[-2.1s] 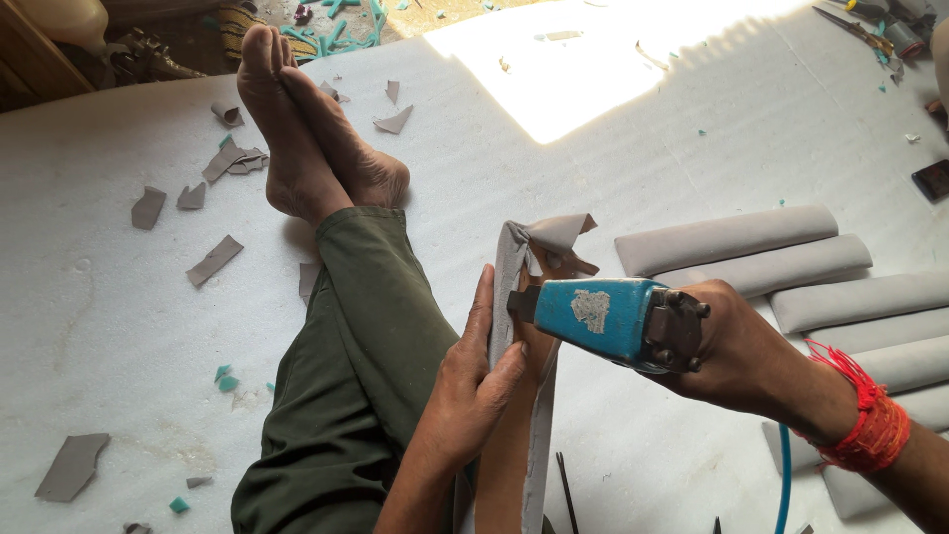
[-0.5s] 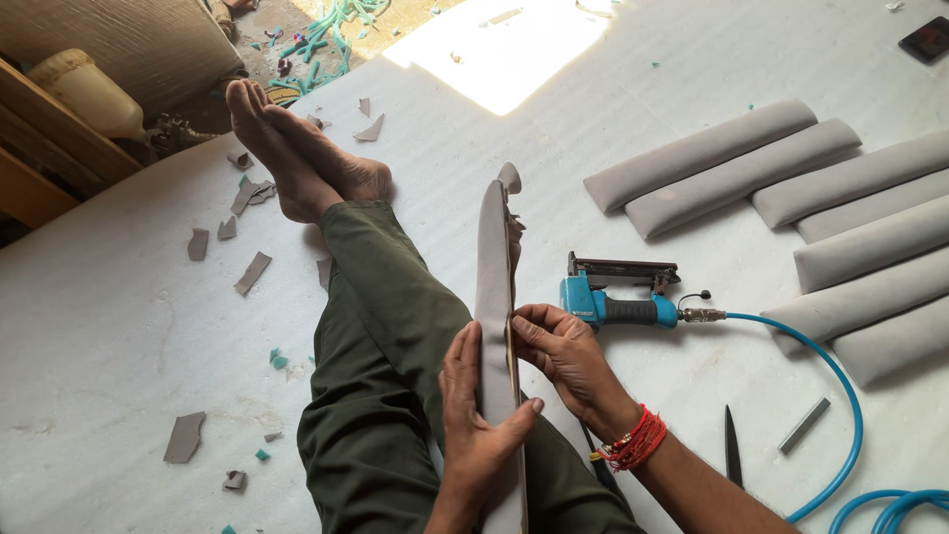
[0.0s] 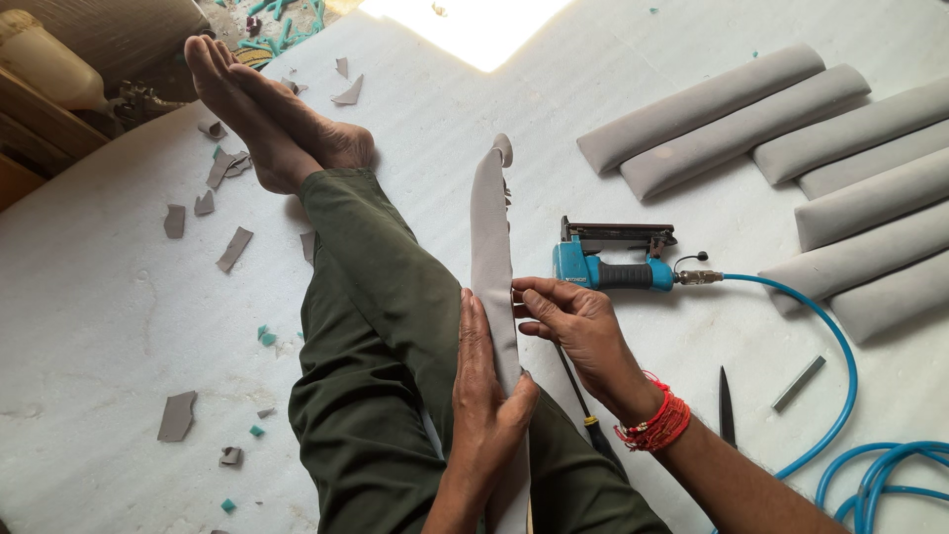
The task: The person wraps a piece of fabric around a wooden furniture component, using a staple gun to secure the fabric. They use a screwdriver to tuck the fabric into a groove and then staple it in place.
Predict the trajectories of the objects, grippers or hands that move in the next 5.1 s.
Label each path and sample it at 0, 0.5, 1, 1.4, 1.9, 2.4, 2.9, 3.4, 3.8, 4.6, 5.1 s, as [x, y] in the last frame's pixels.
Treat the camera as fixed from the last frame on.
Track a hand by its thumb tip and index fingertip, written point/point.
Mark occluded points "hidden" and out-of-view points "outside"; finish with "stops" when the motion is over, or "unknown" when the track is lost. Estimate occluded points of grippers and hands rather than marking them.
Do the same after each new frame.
wooden board wrapped in grey fabric: [498, 341] [504, 346] [504, 342] [503, 340] [503, 330] [515, 343] [467, 350] [462, 348] [451, 353] [445, 373] [434, 382]
left hand: [524, 384]/[469, 300] [526, 385]/[481, 304] [527, 377]/[478, 300] [527, 375]/[480, 298] [536, 372]/[473, 297] [537, 388]/[488, 302] [414, 304]/[384, 266] [407, 243]/[394, 211] [430, 268]/[394, 233] [445, 302]/[374, 256] [418, 311]/[363, 274]
right hand: [532, 296]/[513, 287] [514, 315]/[512, 307] [529, 355]/[517, 346] [512, 360]/[514, 346] [509, 365]/[514, 364] [504, 298]/[521, 265] [486, 315]/[500, 279] [480, 318]/[490, 288] [466, 319]/[475, 290] [462, 316]/[466, 293] [428, 334]/[417, 319]

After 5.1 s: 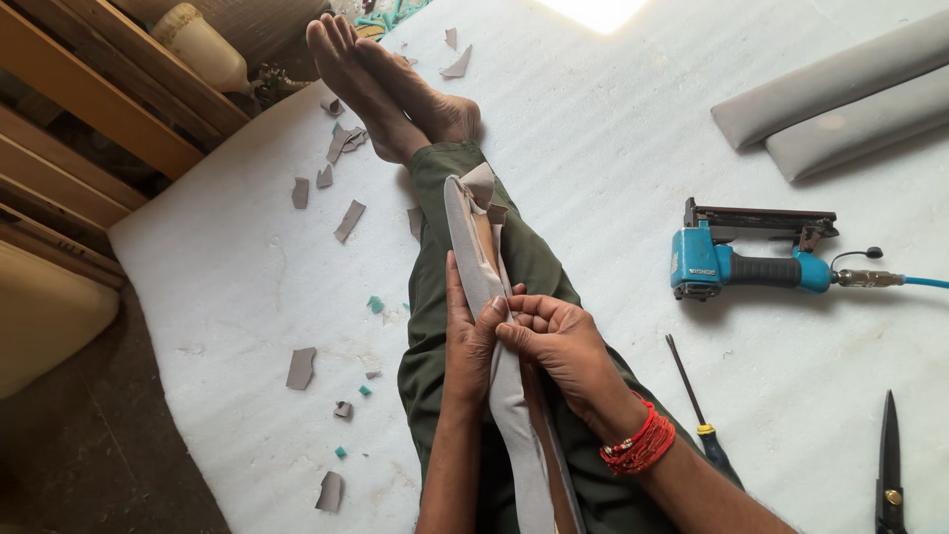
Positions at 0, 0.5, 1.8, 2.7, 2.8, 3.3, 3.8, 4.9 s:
blue pneumatic staple gun: [744, 254] [744, 254] [744, 254] [744, 254] [744, 254] [739, 268] [758, 229] [645, 276]
wooden board wrapped in grey fabric: [512, 374] [522, 362] [513, 349] [519, 357] [526, 348] [541, 347] [558, 347] [564, 337]
left hand: [500, 301]/[454, 257] [503, 299]/[459, 246] [476, 227]/[458, 176] [502, 314]/[456, 255] [499, 316]/[456, 254] [527, 316]/[494, 251] [542, 320]/[509, 255] [549, 320]/[513, 244]
right hand: [509, 326]/[502, 307] [509, 321]/[501, 317] [515, 314]/[514, 322] [518, 326]/[515, 329] [546, 327]/[539, 314] [753, 323]/[747, 243] [755, 270]/[772, 238] [684, 314]/[683, 285]

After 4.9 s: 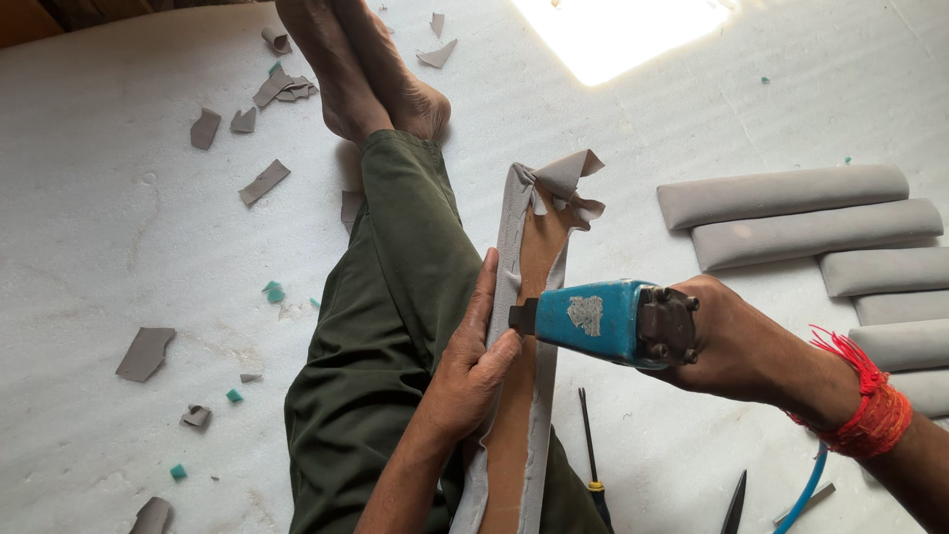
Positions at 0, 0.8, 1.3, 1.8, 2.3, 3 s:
blue pneumatic staple gun: [608, 323] [613, 304] [605, 279] [659, 330] [660, 379] [660, 379]
wooden board wrapped in grey fabric: [522, 363] [526, 356] [525, 356] [519, 357] [503, 405] [503, 413]
left hand: [513, 343]/[489, 255] [518, 341]/[492, 260] [516, 343]/[488, 267] [512, 354]/[474, 287] [485, 530]/[469, 431] outside/[481, 468]
right hand: [629, 366]/[632, 339] [634, 343]/[645, 329] [636, 322]/[648, 303] [656, 369]/[666, 306] [541, 432]/[517, 424] [526, 422]/[520, 428]

